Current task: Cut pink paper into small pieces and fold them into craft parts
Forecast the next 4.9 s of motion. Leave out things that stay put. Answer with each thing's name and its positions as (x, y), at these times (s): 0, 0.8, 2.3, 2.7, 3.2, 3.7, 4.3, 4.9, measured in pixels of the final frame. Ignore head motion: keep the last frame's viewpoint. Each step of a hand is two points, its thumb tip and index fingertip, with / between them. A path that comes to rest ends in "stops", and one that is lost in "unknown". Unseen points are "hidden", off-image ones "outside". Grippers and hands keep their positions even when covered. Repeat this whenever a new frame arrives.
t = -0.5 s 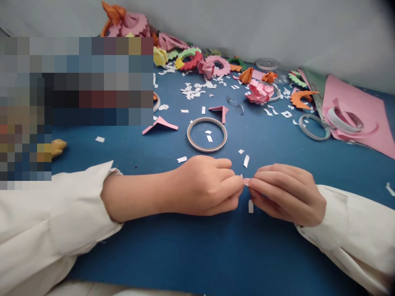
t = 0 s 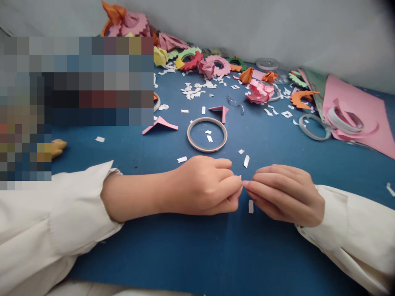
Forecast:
pink serrated paper arc of joined folded units: hidden (239, 187) hidden hidden (233, 197) (242, 190) (242, 186) (241, 186)
left hand: (239, 186)/(221, 195) (236, 179)/(223, 190) (238, 184)/(224, 192) (239, 186)/(227, 192) (233, 194)/(225, 196) (244, 191)/(225, 194) (244, 190)/(228, 193) (242, 184)/(225, 190)
right hand: (249, 189)/(246, 187) (249, 181)/(244, 176) (247, 184)/(243, 179) (251, 172)/(248, 170) (253, 166)/(248, 160) (250, 187)/(237, 173) (250, 185)/(241, 179) (252, 182)/(245, 180)

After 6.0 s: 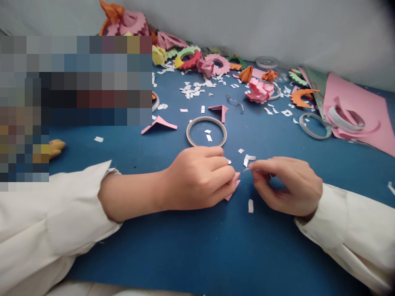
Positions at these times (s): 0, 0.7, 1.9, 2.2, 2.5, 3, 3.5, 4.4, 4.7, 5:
pink serrated paper arc of joined folded units: (233, 188) (234, 181) (223, 169) stops
left hand: (237, 175)/(218, 184) (239, 192)/(224, 185) (230, 180)/(222, 177) (230, 181)/(221, 178) (230, 180)/(221, 176) (231, 183)/(223, 174) (234, 186)/(229, 177) (235, 188)/(231, 178) (233, 186)/(226, 182) (233, 184)/(226, 180)
right hand: (254, 172)/(253, 170) (255, 168)/(248, 146) (246, 185)/(238, 174) (245, 186)/(237, 174) (245, 186)/(238, 175) (244, 185)/(236, 174) (244, 186)/(233, 173) (247, 180)/(234, 174) (247, 179)/(237, 175) (248, 177)/(238, 175)

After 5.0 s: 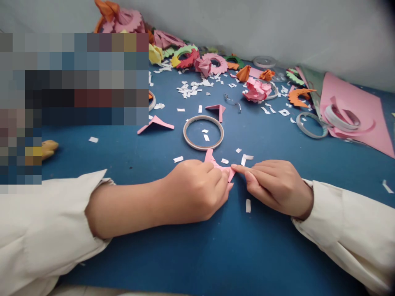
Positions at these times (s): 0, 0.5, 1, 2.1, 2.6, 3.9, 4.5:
pink serrated paper arc of joined folded units: (220, 168) (221, 170) (225, 170) (224, 169) (228, 169) stops
folded pink paper triangle unit: (217, 109) (217, 109) (217, 109) (217, 109) (217, 109) (253, 152) (265, 155)
left hand: (230, 184)/(223, 180) (229, 185)/(225, 180) (227, 180)/(226, 177) (225, 177)/(219, 181) (229, 164)/(231, 150) (238, 168)/(243, 168) (230, 161)/(234, 155)
right hand: (246, 177)/(235, 175) (246, 179)/(233, 170) (247, 172)/(237, 163) (246, 173)/(238, 168) (245, 174)/(238, 168) (252, 166)/(248, 152) (270, 159)/(265, 161)

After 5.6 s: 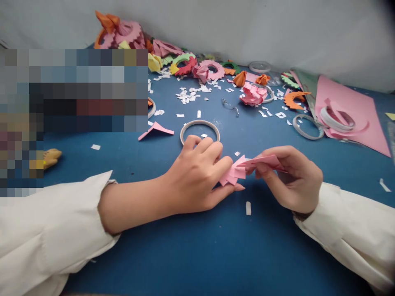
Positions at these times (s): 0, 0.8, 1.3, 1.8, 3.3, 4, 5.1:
pink serrated paper arc of joined folded units: (233, 172) (226, 161) (228, 164) (234, 164) (237, 168) (242, 182) (240, 186)
folded pink paper triangle unit: (264, 162) (258, 160) (255, 160) (256, 160) (254, 159) (255, 172) (258, 188)
left hand: (242, 187)/(219, 173) (227, 168)/(213, 167) (230, 171)/(217, 167) (230, 172)/(223, 165) (239, 179)/(230, 169) (258, 213)/(236, 175) (253, 194)/(233, 210)
right hand: (259, 171)/(258, 162) (250, 165)/(244, 162) (248, 164)/(245, 164) (246, 166)/(251, 174) (249, 164)/(265, 178) (266, 176)/(249, 186) (258, 196)/(259, 203)

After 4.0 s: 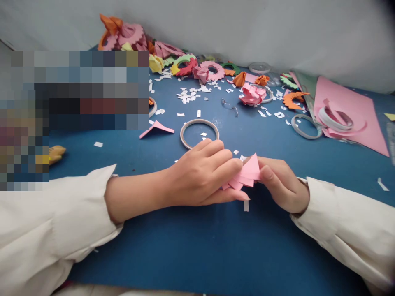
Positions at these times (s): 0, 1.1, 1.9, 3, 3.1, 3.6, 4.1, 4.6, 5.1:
pink serrated paper arc of joined folded units: (239, 178) (237, 182) (236, 168) (234, 169) (234, 168) (233, 170) (232, 172) (233, 167) (237, 165)
folded pink paper triangle unit: (251, 167) (253, 182) hidden hidden hidden hidden hidden hidden hidden
left hand: (254, 207)/(235, 172) (250, 189)/(231, 205) (242, 167)/(241, 189) (241, 172)/(244, 187) (242, 170)/(242, 188) (245, 174)/(235, 191) (242, 182)/(230, 192) (246, 174)/(239, 179) (245, 158)/(235, 182)
right hand: (263, 171)/(247, 183) (255, 191)/(256, 199) (250, 174)/(240, 166) (246, 170)/(253, 179) (247, 170)/(252, 179) (244, 172)/(251, 179) (246, 178)/(243, 180) (246, 170)/(251, 182) (246, 170)/(245, 175)

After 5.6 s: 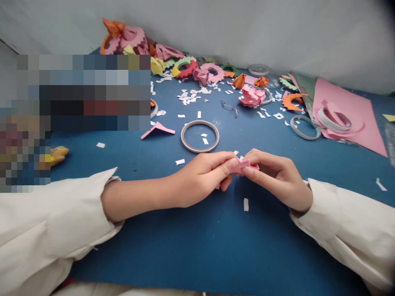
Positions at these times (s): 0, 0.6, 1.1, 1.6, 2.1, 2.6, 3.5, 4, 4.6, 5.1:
pink serrated paper arc of joined folded units: (237, 166) (237, 165) (238, 165) (236, 164) (237, 164) (232, 163) (233, 169) (237, 169) (232, 175) (229, 177)
left hand: (243, 162)/(237, 183) (244, 160)/(234, 183) (244, 161)/(232, 183) (241, 156)/(236, 179) (243, 158)/(236, 180) (242, 169)/(233, 178) (250, 174)/(235, 186) (243, 175)/(240, 184) (200, 122)/(202, 128) (162, 136)/(170, 136)
right hand: (245, 171)/(240, 173) (244, 168)/(243, 176) (241, 171)/(243, 174) (249, 168)/(250, 163) (247, 167)/(249, 165) (244, 168)/(241, 163) (248, 175)/(253, 191) (248, 178)/(255, 195) (239, 186)/(230, 179) (236, 192)/(231, 185)

